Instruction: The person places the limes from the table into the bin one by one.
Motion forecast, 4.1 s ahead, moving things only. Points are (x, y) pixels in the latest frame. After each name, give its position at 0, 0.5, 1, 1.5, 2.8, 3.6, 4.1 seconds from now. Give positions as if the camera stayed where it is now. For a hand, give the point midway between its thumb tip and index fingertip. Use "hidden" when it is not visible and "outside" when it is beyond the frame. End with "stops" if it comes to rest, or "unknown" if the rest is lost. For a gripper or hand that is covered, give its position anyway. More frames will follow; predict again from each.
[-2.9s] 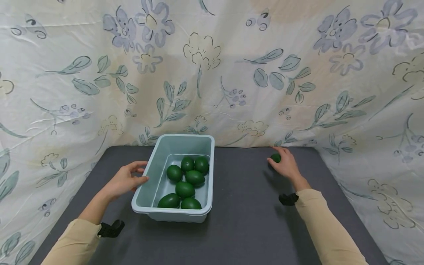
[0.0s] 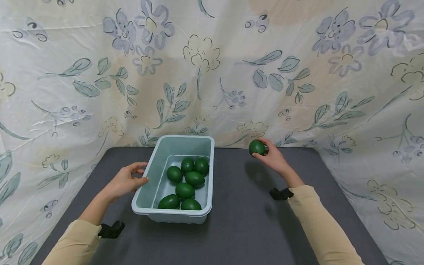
green lime: (257, 149) (244, 144) (229, 142) (212, 143) (177, 155) (166, 184) (166, 184)
right hand: (257, 146) (244, 143) (229, 142) (212, 141) (175, 154) (168, 154) unknown

